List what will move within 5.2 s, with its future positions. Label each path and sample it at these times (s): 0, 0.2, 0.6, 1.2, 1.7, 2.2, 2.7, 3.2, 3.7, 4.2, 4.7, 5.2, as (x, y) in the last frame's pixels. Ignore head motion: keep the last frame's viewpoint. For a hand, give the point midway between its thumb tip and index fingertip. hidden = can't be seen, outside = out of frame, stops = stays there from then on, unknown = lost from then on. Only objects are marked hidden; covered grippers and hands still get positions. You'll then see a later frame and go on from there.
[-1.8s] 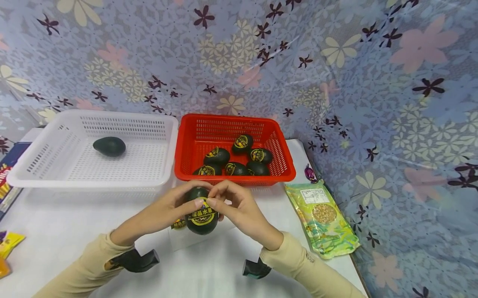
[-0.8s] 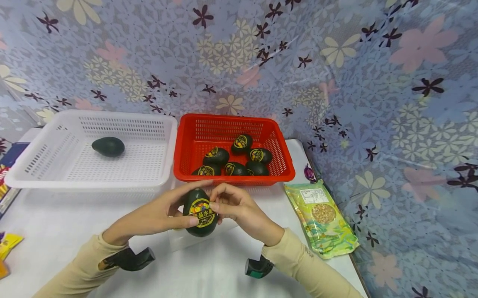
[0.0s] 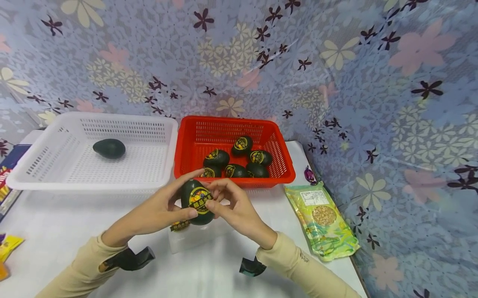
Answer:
dark green avocado: (198, 203) (198, 202) (197, 197) (198, 177) (224, 146) (240, 149) (239, 150) (236, 151) stops
dark green avocado: (110, 149) (110, 149) (110, 149) (110, 149) (110, 149) (110, 149) (109, 146) (115, 148) (121, 151) (127, 154) (134, 147) (136, 154)
left hand: (210, 191) (209, 191) (207, 185) (205, 164) (167, 121) (136, 121) (125, 141) unknown
right hand: (213, 195) (211, 195) (207, 191) (209, 171) (230, 142) (243, 144) (241, 146) (243, 146) (240, 151) (231, 157) (207, 168) (196, 204)

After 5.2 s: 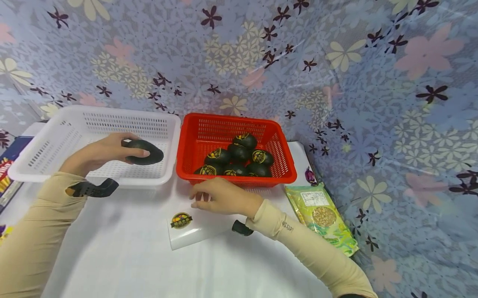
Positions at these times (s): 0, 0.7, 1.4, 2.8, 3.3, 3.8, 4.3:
dark green avocado: (143, 152) (138, 162) (151, 193) (167, 244) (181, 208) (184, 204) (185, 200)
black and yellow fruit sticker: (181, 220) (181, 223) (182, 222) (186, 200) (191, 187) (187, 196) (187, 193)
left hand: (152, 147) (153, 159) (166, 190) (182, 242) (194, 201) (197, 196) (197, 191)
right hand: (199, 202) (192, 224) (189, 222) (198, 197) (205, 191) (200, 203) (197, 202)

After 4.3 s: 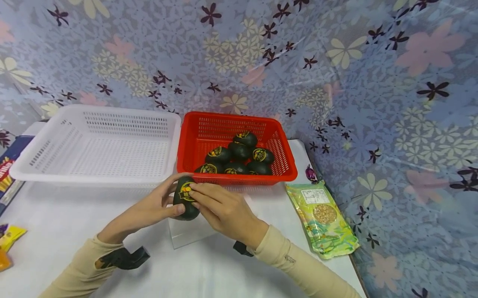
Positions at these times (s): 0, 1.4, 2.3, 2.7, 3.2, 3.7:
black and yellow fruit sticker: (188, 192) (183, 187) (196, 200) stops
left hand: (198, 190) (195, 170) (205, 183) (205, 181) (206, 180) (208, 179)
right hand: (198, 201) (191, 211) (207, 190) (209, 186) (206, 189) (200, 191)

